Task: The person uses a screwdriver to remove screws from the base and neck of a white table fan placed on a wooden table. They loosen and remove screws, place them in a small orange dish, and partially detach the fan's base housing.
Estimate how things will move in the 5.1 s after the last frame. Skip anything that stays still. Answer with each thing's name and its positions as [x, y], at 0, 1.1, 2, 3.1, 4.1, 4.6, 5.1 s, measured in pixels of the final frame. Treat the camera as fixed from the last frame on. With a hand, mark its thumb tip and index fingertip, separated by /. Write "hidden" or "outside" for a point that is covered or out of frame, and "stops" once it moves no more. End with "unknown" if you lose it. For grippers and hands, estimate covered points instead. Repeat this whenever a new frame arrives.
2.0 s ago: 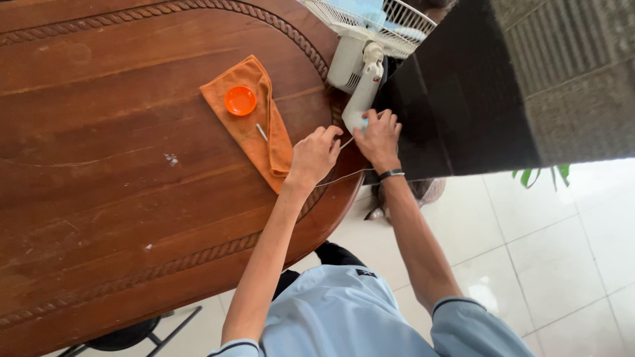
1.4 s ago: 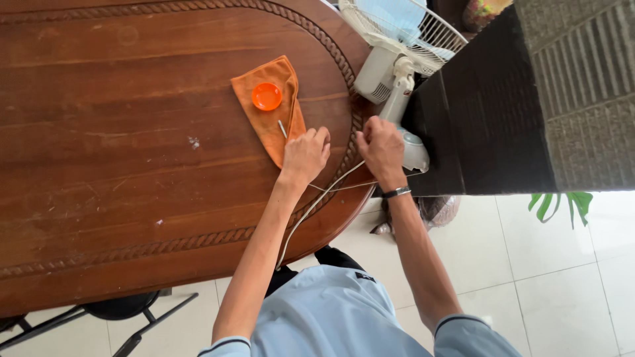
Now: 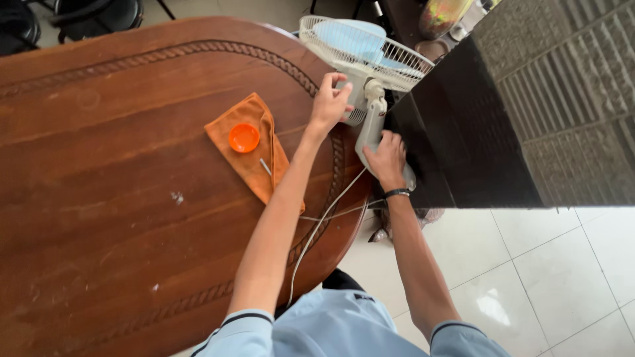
white table fan: [364, 79] [347, 84] [321, 116] [207, 178] [188, 184] [200, 187] [200, 185]
left hand: [351, 85]/[345, 78] [318, 82]/[319, 89] [275, 147]/[278, 160] [171, 226]/[183, 223] [148, 249]/[174, 226] [168, 252]/[181, 249] [225, 194]/[210, 184]
right hand: [364, 148]/[384, 131] [357, 158]/[376, 142] [336, 170]/[351, 159] [242, 218]/[257, 192] [228, 235]/[244, 212] [260, 248]/[287, 230] [282, 246]/[280, 245]

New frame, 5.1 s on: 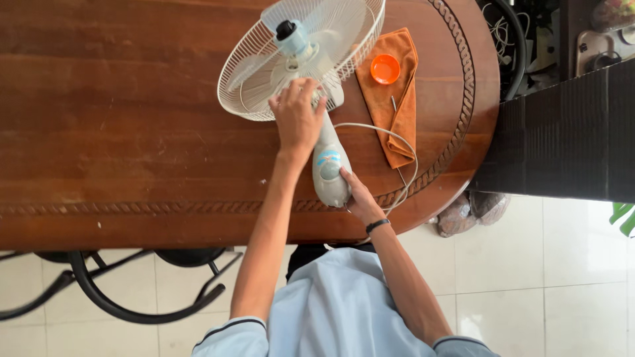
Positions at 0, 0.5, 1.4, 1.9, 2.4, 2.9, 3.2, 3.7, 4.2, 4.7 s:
white table fan: [310, 79] [304, 99] [299, 85] [299, 85] [299, 85] [299, 85] [299, 85] [299, 85] [299, 85] [298, 97]
orange cloth: [391, 99] [391, 99] [391, 99] [388, 91] [383, 88] [388, 95] [390, 98] [396, 117] [404, 127] [404, 127]
green-handled screwdriver: [395, 108] [395, 108] [395, 108] [395, 108] [395, 108] [395, 108] [395, 108] [408, 139] [426, 125] [364, 153]
left hand: [327, 97]/[318, 82] [298, 138]/[287, 132] [306, 166]/[294, 154] [377, 172]/[383, 161] [385, 149]/[384, 126] [370, 163]/[376, 156] [371, 170]/[384, 156] [371, 175]/[367, 172] [359, 156]/[361, 148] [324, 129]/[307, 111]
right hand: [344, 170]/[337, 170] [347, 178]/[350, 174] [377, 169]/[377, 167] [400, 133]/[395, 123] [392, 128]/[404, 127] [423, 130]/[430, 126] [398, 145]/[413, 144] [392, 164]/[404, 166] [416, 154]/[414, 156] [359, 169]/[362, 176]

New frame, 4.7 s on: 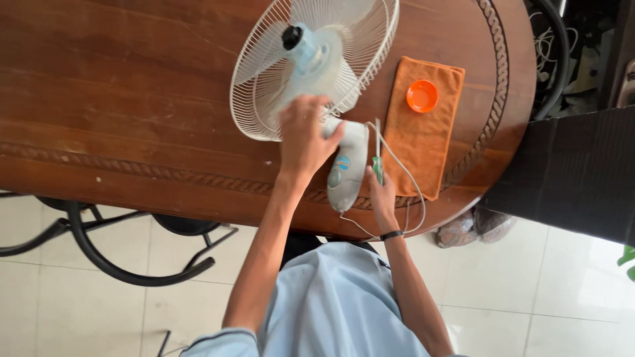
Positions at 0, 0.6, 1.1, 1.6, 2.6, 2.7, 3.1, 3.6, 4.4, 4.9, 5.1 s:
white table fan: [319, 84] [330, 75] [351, 90] [329, 89] [331, 82] [330, 82] [322, 81] [325, 72] [325, 76] [318, 68] [319, 70]
green-handled screwdriver: [378, 158] [387, 174] [409, 184] [383, 177] [354, 193] [344, 191] [324, 185] [301, 170] [300, 119] [296, 112] [293, 118]
left hand: [341, 123]/[327, 102] [357, 96]/[342, 106] [303, 117]/[302, 134] [335, 139]/[320, 147] [360, 105]/[343, 104] [343, 114]/[323, 107] [300, 136]/[278, 121] [311, 136]/[296, 119] [316, 123]/[310, 116] [284, 126]/[258, 117] [284, 118]/[265, 102]
right hand: [368, 168]/[370, 174] [358, 177]/[368, 182] [375, 187]/[384, 195] [352, 187]/[363, 184] [328, 186]/[337, 188] [321, 191]/[329, 186] [319, 196]/[327, 192] [346, 180]/[353, 176] [349, 129]/[356, 128] [347, 124]/[355, 123] [344, 118]/[357, 121]

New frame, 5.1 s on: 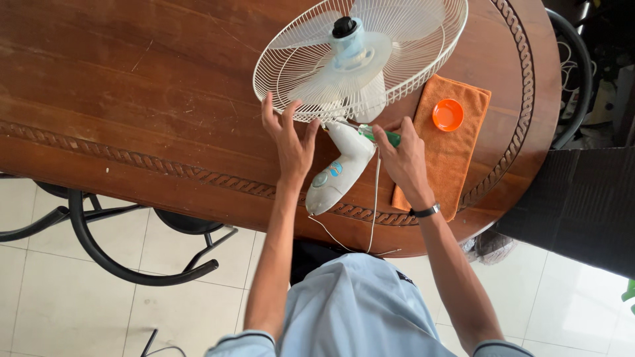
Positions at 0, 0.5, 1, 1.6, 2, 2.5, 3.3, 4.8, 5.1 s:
green-handled screwdriver: [366, 132] [375, 125] [365, 133] [384, 137] [382, 144] stops
left hand: [315, 124]/[296, 107] [340, 87]/[329, 77] [328, 131]/[306, 112] [346, 136]/[325, 109] stops
right hand: [375, 129]/[387, 133] [385, 134]/[397, 128] [373, 143]/[385, 135] [401, 145]/[397, 144] [401, 149]/[395, 154] [389, 144]/[390, 165] [389, 152]/[396, 149] [384, 156]/[398, 150] [388, 152]/[398, 144]

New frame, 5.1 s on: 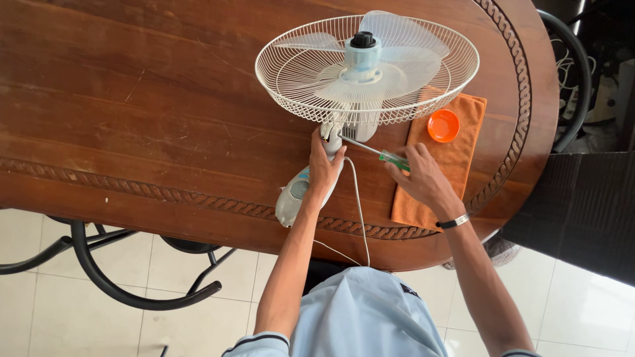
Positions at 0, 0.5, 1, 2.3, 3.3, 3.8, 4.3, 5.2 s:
right hand: [389, 165]/[399, 156] [391, 162]/[400, 159] [390, 162]/[401, 162] [390, 161]/[399, 164] [386, 163]/[399, 155] [387, 163]/[398, 154] [389, 161]/[398, 153] [392, 156]/[401, 139]

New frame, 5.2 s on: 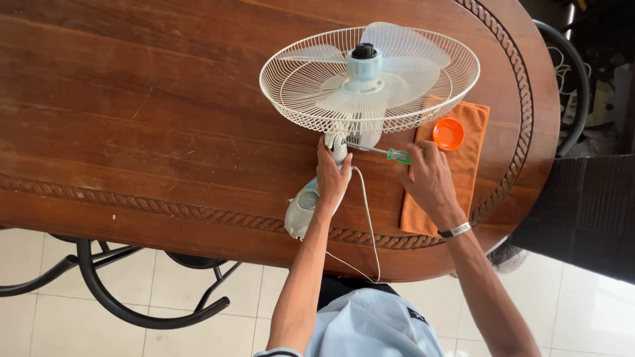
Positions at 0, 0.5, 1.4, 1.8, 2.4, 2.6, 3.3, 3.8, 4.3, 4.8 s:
right hand: [399, 166]/[407, 149] [395, 168]/[404, 159] [395, 173]/[401, 165] [386, 177]/[399, 168] [389, 166]/[404, 159] [387, 171]/[401, 162] [395, 166]/[399, 160] [391, 167]/[395, 170] [392, 167]/[406, 165] [395, 155]/[396, 181]

